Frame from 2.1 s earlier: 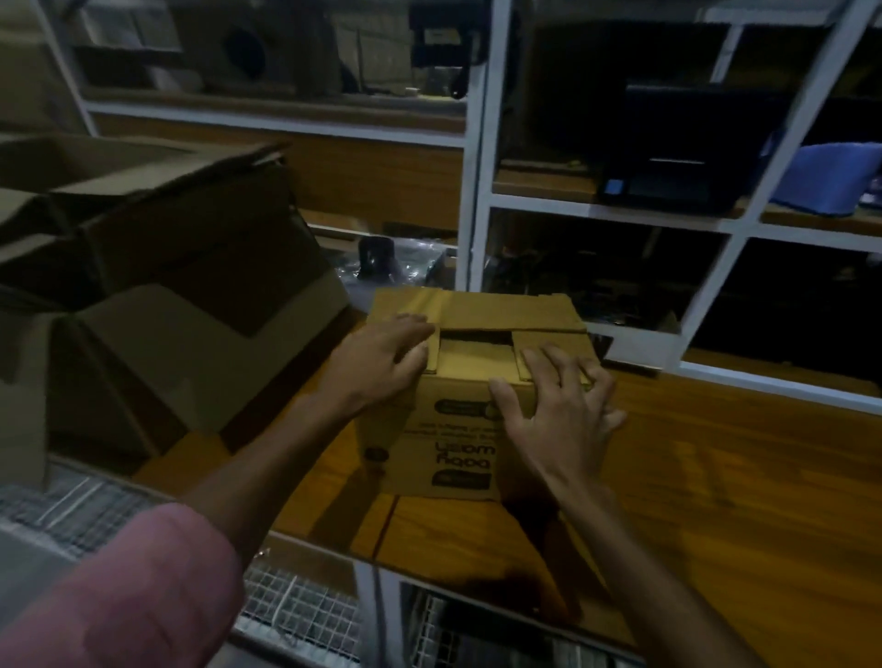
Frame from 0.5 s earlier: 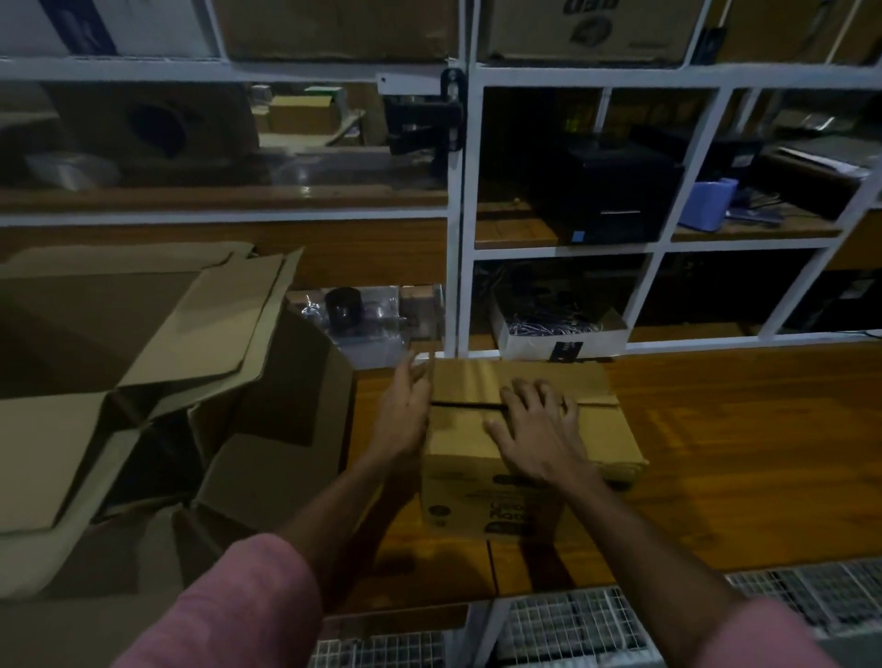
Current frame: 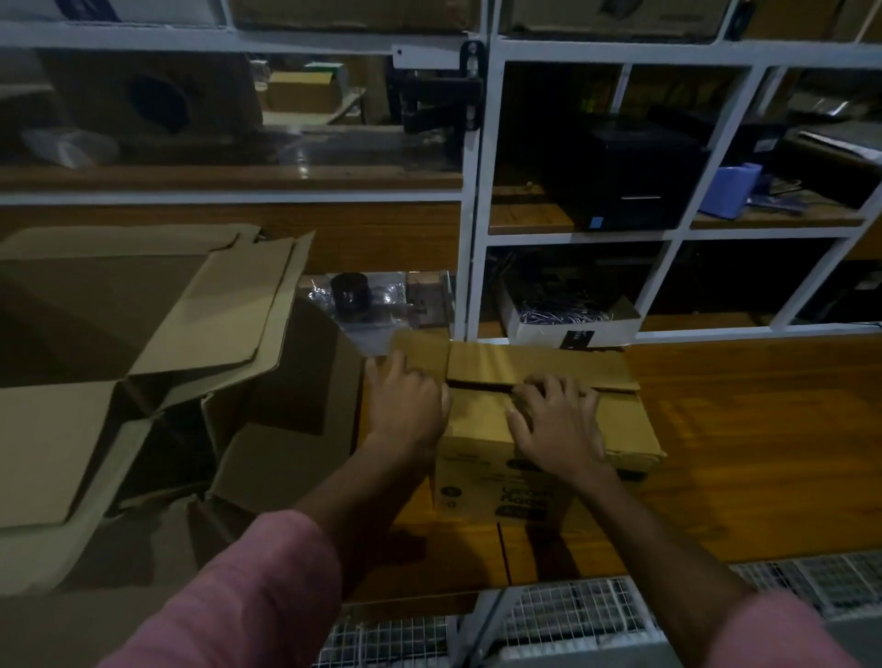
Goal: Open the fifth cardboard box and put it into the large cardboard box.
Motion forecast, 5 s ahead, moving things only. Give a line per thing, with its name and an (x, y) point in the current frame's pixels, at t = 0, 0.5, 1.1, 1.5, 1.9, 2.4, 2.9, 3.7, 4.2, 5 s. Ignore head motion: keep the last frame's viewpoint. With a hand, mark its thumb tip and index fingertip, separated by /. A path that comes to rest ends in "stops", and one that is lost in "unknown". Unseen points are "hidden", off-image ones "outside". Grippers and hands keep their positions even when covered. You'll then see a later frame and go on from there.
small yellow-brown printed cardboard box: (526, 432) (538, 426) (524, 409) (526, 419) (524, 419) (529, 401) (531, 411) (538, 406) (536, 417) (539, 407)
left hand: (448, 401)/(429, 407) (449, 402)/(445, 396) (473, 383)/(472, 332) (468, 370)/(463, 331) (459, 368)/(462, 328) (511, 389)/(497, 389) (502, 390)/(486, 393) (523, 343)/(506, 367) (527, 403)/(502, 435) (491, 424)/(487, 420)
right hand: (510, 410)/(519, 394) (512, 411)/(518, 409) (522, 373)/(536, 319) (527, 354)/(529, 340) (533, 355)/(530, 350) (531, 383)/(537, 377) (628, 410)/(629, 422) (598, 357)/(583, 365) (574, 419)/(561, 416) (552, 438)/(542, 423)

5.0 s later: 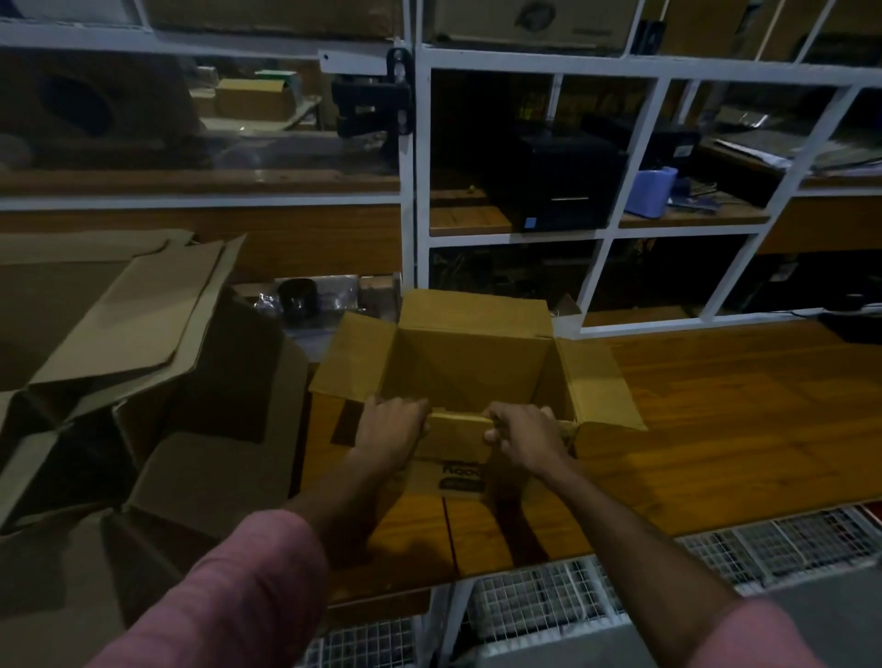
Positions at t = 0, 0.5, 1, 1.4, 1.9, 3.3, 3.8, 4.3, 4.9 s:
small yellow-brown printed cardboard box: (475, 399) (478, 395) (479, 391) (472, 391) (478, 389) (255, 272) (182, 110) (115, 14) outside
left hand: (429, 419)/(427, 415) (416, 378)/(399, 373) (385, 380)/(380, 391) (418, 426)/(384, 388) (434, 470)/(421, 381) (209, 323)/(105, 152) (143, 188)/outside (57, 96)/outside outside
right hand: (489, 429)/(480, 414) (486, 427)/(481, 409) (486, 422)/(481, 410) (495, 431)/(511, 413) (502, 453)/(538, 396) (289, 322)/(402, 149) (234, 160)/outside (192, 84)/outside outside

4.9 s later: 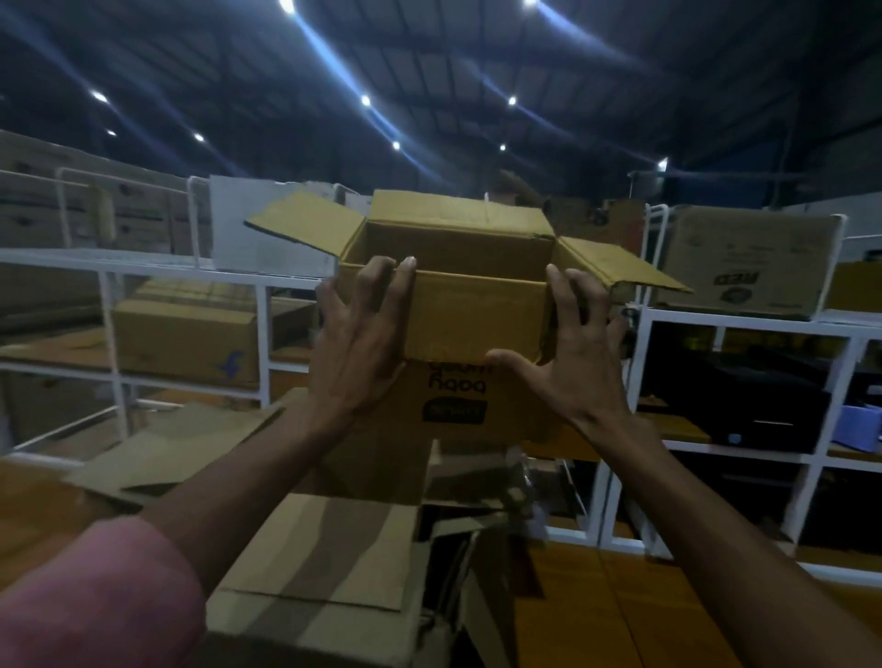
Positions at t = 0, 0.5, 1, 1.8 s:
small yellow-brown printed cardboard box: (459, 320) (300, 359) (310, 428) (300, 467)
left hand: (434, 347)/(408, 263) (254, 399)/(251, 327) (275, 479)/(271, 415) (261, 483)/(266, 471)
right hand: (491, 350)/(550, 269) (327, 397)/(378, 328) (319, 479)/(370, 423) (357, 479)/(370, 485)

